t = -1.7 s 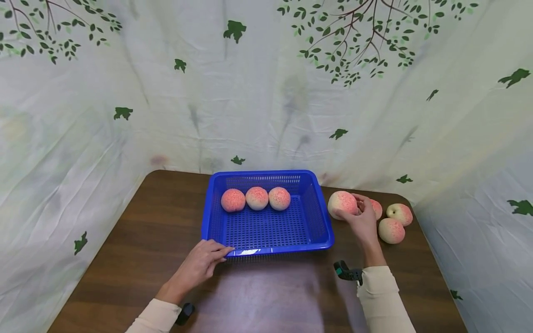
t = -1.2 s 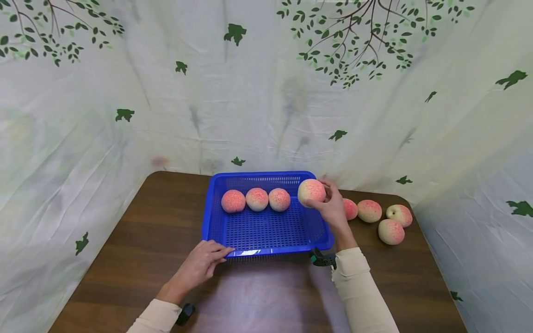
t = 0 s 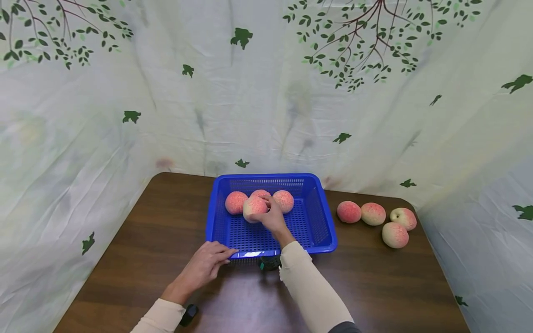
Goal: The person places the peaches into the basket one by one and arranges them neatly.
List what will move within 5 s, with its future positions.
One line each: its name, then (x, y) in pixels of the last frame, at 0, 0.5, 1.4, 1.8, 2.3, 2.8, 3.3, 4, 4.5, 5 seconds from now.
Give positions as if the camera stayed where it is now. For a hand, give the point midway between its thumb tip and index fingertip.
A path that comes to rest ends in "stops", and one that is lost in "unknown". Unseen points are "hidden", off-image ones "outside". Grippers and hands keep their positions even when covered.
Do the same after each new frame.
pink and cream peach: (256, 210) (239, 221) (234, 223) stops
right hand: (246, 206) (230, 218) (228, 219) (228, 219) (240, 216) (270, 211) (308, 208) (367, 213) (390, 221) (388, 229)

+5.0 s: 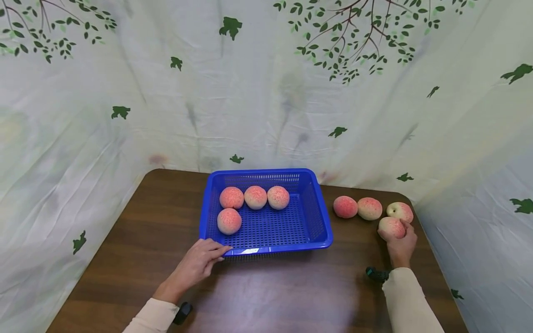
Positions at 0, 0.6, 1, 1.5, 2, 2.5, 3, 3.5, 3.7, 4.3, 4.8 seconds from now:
pale cream peach with pink blush: (391, 229) (392, 231) (389, 231) (376, 224) (360, 214) (333, 207) (304, 204) (282, 206) (275, 207) (256, 213) (252, 217)
right hand: (384, 224) (387, 228) (383, 227) (371, 220) (353, 210) (327, 202) (297, 200) (274, 201) (268, 201) (249, 209) (245, 214)

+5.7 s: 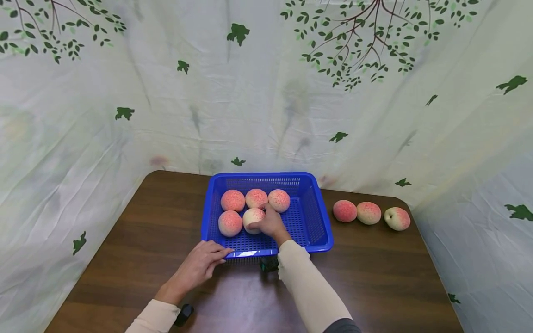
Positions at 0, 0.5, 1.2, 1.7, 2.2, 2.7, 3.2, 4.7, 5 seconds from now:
right hand: (245, 217) (254, 209) (289, 198) (312, 195) (343, 199) (381, 201) (399, 211) (394, 217) (393, 222)

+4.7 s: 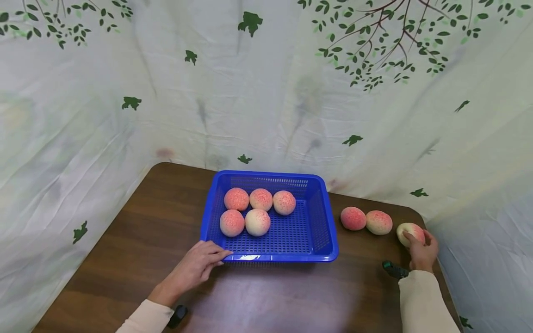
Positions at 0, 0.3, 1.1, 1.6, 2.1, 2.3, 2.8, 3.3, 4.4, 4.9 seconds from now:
pale peach with dark stem dimple: (411, 235) (411, 240) (401, 234) (383, 226) (356, 219) (345, 218) (322, 214) (302, 215) (286, 225) (282, 226)
right hand: (407, 229) (406, 234) (397, 227) (375, 220) (350, 214) (339, 213) (315, 209) (295, 208) (277, 220) (276, 223)

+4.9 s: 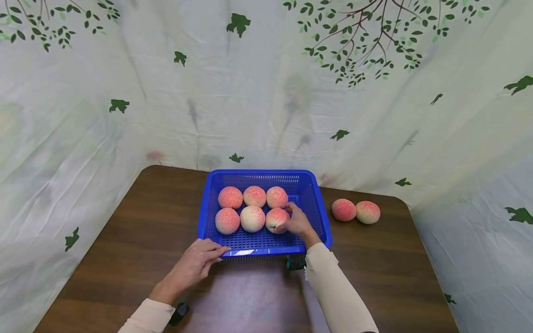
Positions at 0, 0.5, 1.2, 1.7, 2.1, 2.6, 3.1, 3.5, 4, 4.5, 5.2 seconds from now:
pink and yellowish peach: (368, 212) (368, 212) (368, 212) (368, 212) (368, 212) (368, 212) (368, 212) (368, 211) (374, 213) (378, 205) (353, 199)
right hand: (271, 219) (270, 218) (281, 209) (300, 198) (323, 194) (357, 194) (364, 204) (361, 209) (369, 211) (373, 202) (347, 196)

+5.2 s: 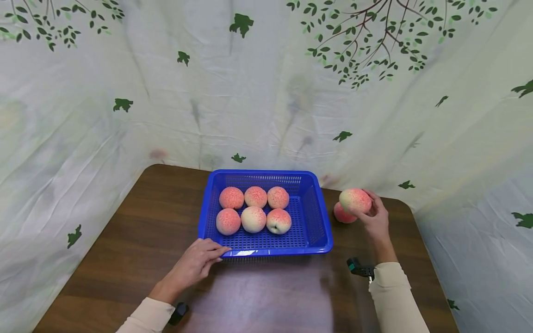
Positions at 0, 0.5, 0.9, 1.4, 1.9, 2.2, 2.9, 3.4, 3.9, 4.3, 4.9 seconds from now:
pink and yellowish peach: (355, 202) (322, 207) (289, 213) (260, 222) (245, 231) (240, 236) (239, 236) (239, 239) stops
right hand: (349, 198) (314, 205) (281, 210) (252, 219) (236, 228) (229, 233) (226, 232) (227, 236) (226, 231) (228, 231) (233, 232)

